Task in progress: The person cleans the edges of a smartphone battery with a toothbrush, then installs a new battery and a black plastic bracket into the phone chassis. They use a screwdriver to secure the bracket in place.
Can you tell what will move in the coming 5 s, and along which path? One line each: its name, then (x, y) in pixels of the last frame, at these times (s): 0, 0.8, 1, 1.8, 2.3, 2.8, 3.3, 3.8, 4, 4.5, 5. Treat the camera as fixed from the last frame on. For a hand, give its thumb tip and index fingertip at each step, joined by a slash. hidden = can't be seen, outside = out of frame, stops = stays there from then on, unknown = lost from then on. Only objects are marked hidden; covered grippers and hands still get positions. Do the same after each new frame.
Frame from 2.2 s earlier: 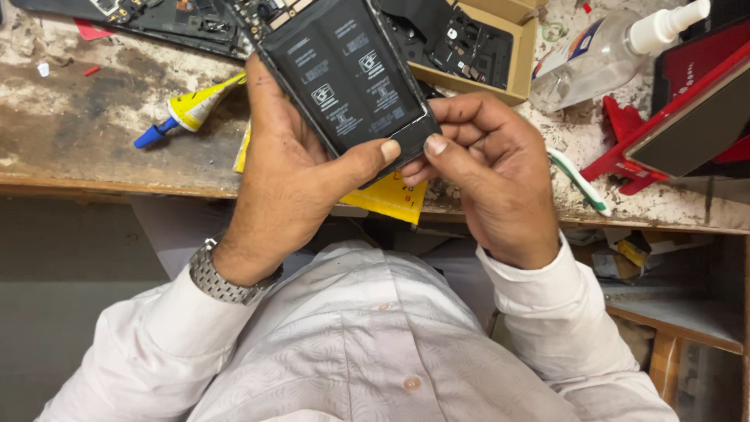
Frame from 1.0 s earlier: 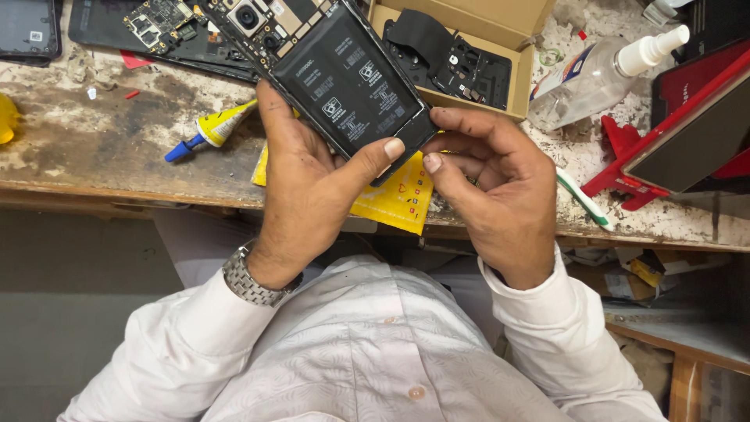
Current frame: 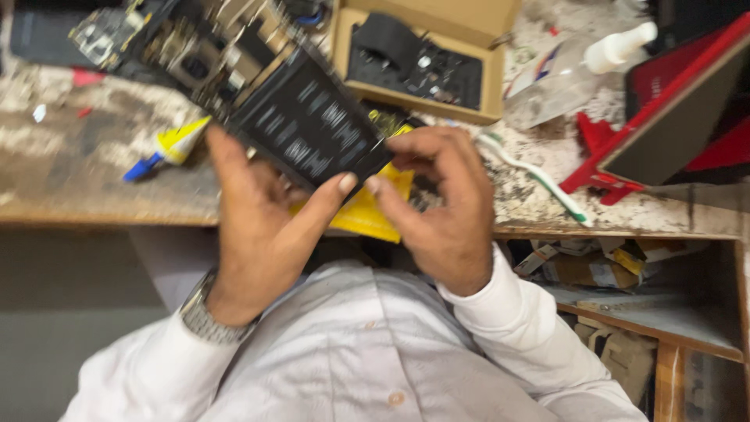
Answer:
opened smartphone with exposed battery: (272, 94) (292, 99) (306, 103) (327, 119) (325, 125) (326, 124) (320, 123) (319, 120) (318, 121) (303, 107) (303, 104)
left hand: (340, 180)/(253, 95) (345, 172)/(276, 87) (347, 176)/(294, 85) (343, 190)/(310, 81) (338, 192)/(310, 88) (341, 192)/(310, 87) (338, 195)/(304, 78) (339, 190)/(302, 76) (333, 194)/(294, 77) (335, 194)/(274, 79) (338, 193)/(266, 86)
right hand: (379, 182)/(397, 145) (390, 173)/(397, 147) (386, 185)/(381, 156) (386, 205)/(377, 173) (390, 195)/(377, 178) (383, 192)/(375, 179) (376, 188)/(376, 177) (375, 188)/(376, 181) (374, 191)/(371, 181) (394, 178)/(399, 156) (392, 170)/(392, 160)

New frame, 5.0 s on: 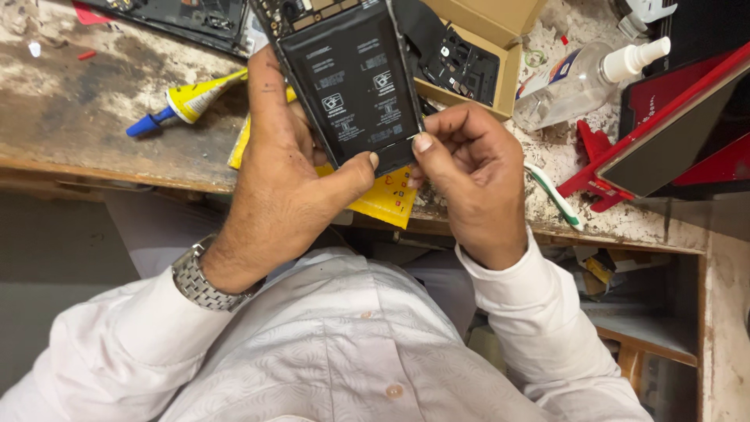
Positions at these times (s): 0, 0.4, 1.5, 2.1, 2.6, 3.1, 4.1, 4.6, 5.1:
opened smartphone with exposed battery: (337, 64) (327, 62) (324, 96) (329, 146) (334, 144) (321, 149) (346, 158) stops
small SIM card tray: hidden hidden hidden hidden hidden hidden (453, 93) (459, 89) (397, 100)
left hand: (368, 161)/(302, 40) (367, 160)/(273, 41) (341, 154)/(286, 68) (292, 153)/(252, 84) (299, 156)/(257, 88) (284, 170)/(235, 97) (366, 189)/(357, 125) (441, 101)/(434, 96) (384, 108)/(374, 102)
right hand: (419, 143)/(419, 133) (414, 150)/(420, 135) (430, 142)/(427, 135) (403, 159)/(417, 145) (404, 158)/(426, 140) (466, 127)/(472, 124) (457, 93)/(475, 89) (476, 85)/(476, 96) (457, 84)/(462, 73)

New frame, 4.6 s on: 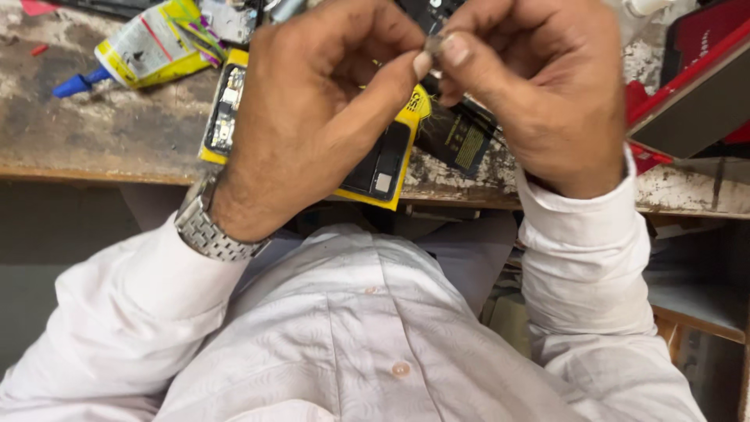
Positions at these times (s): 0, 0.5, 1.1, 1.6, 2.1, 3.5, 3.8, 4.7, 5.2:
opened smartphone with exposed battery: (314, 131) (314, 131) (314, 131) (314, 131) (314, 131) (314, 131) (314, 131) (343, 112) (337, 91)
small SIM card tray: (432, 49) (368, 70) (343, 55) (390, 90) (400, 102) (414, 141) (431, 156) (460, 116) (440, 60)
tiny SIM card: hidden hidden hidden (457, 85) (436, 106) hidden hidden hidden hidden
left hand: (410, 67)/(403, 61) (354, 81)/(343, 76) (328, 57)/(345, 42) (374, 101)/(395, 69) (383, 118)/(391, 85) (399, 156)/(389, 106) (382, 165)/(403, 103) (374, 143)/(374, 68) (373, 135)/(377, 80)
right hand: (453, 42)/(456, 56) (453, 43)/(458, 29) (476, 2)/outside (469, 83)/(473, 77) (446, 109)/(458, 86) (428, 157)/(421, 124) (444, 159)/(435, 141) (470, 124)/(499, 119) (446, 78)/(518, 66)

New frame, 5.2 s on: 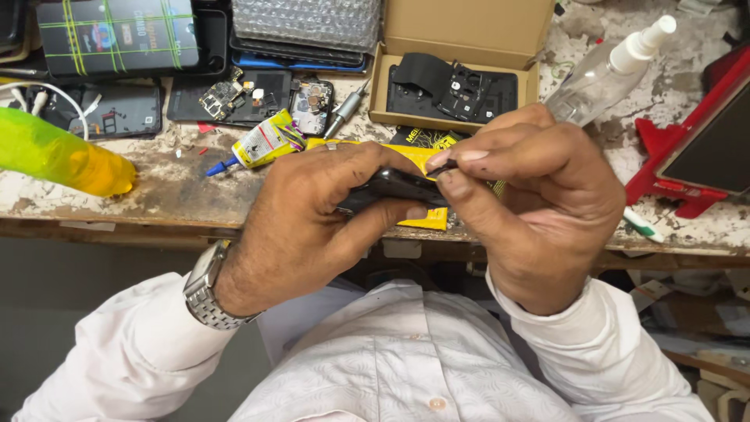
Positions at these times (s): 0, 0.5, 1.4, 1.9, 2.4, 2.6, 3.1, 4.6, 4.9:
opened smartphone with exposed battery: (389, 188) (388, 188) (373, 193) (376, 211) (403, 212) (403, 212) (384, 216) (363, 208) (363, 208)
small SIM card tray: (443, 169) (416, 178) hidden hidden hidden hidden hidden hidden hidden
black plastic bracket with camera cutouts and film flap: (452, 87) (452, 87) (452, 87) (452, 87) (452, 87) (452, 87) (452, 87) (403, 103) (413, 100)
left hand: (412, 210)/(412, 180) (406, 207)/(409, 173) (425, 207)/(427, 166) (423, 226)/(442, 180) (430, 226)/(448, 176) (422, 229)/(433, 184) (361, 222)/(358, 201) (347, 236)/(340, 210) (366, 239)/(354, 197)
right hand: (450, 177)/(484, 169) (420, 184)/(446, 184) (439, 259)/(447, 231) (449, 263)/(459, 249) (479, 218)/(482, 206) (519, 143)/(520, 125) (490, 131)/(501, 101) (524, 85)/(525, 64) (517, 87)/(523, 67)

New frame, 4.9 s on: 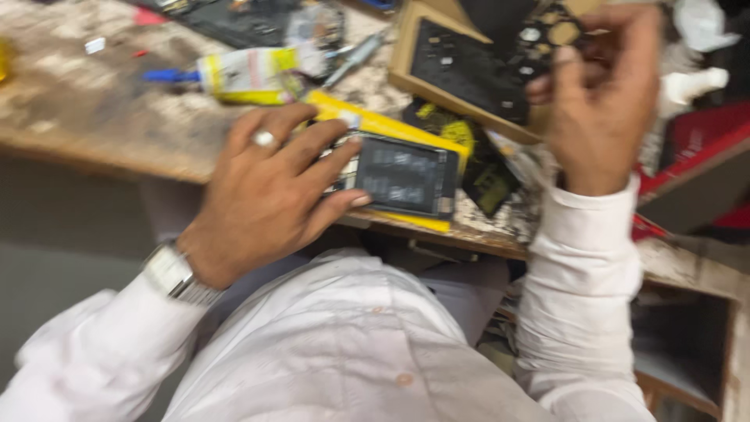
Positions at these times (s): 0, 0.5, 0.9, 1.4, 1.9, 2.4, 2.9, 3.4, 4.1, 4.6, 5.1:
black plastic bracket with camera cutouts and film flap: (539, 35) (535, 10) (550, 4) outside outside outside outside outside (436, 39) (321, 156) (317, 161)
left hand: (362, 199)/(353, 142) (370, 189)/(365, 132) outside outside outside outside outside outside (265, 139)/(268, 105) (269, 189)/(257, 148) (272, 191)/(264, 150)
right hand: (569, 48)/(590, 25) (574, 28)/(594, 1) (581, 2)/outside outside outside outside outside outside (433, 100)/(445, 31) (345, 206)/(321, 160) (336, 209)/(314, 163)

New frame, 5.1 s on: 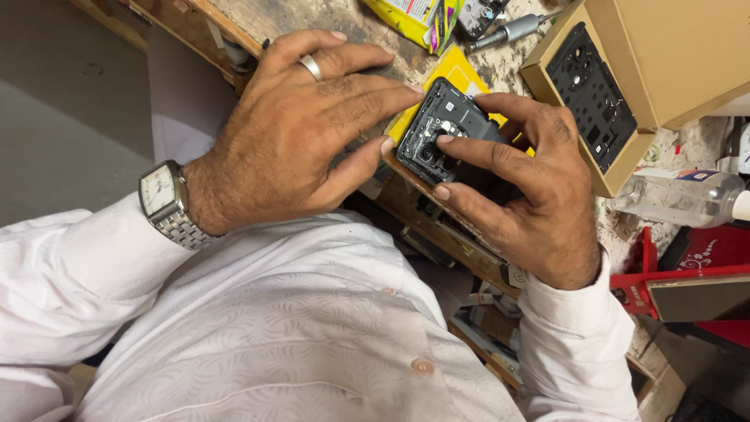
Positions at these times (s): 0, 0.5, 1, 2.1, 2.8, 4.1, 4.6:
black plastic bracket with camera cutouts and film flap: (450, 136) (450, 130) (454, 127) (448, 142) (448, 139) (470, 146) (470, 144)
left hand: (384, 144)/(410, 97) (397, 165)/(417, 109) (401, 162)/(413, 120) (400, 180)/(404, 157) (397, 167)/(408, 158) (439, 187)/(455, 116) (442, 185)/(486, 77)
right hand: (436, 194)/(448, 138) (435, 193)/(448, 131) (450, 174)/(453, 131) (455, 176)/(478, 113) (466, 181)/(450, 105) (458, 187)/(493, 105) (449, 208)/(499, 111)

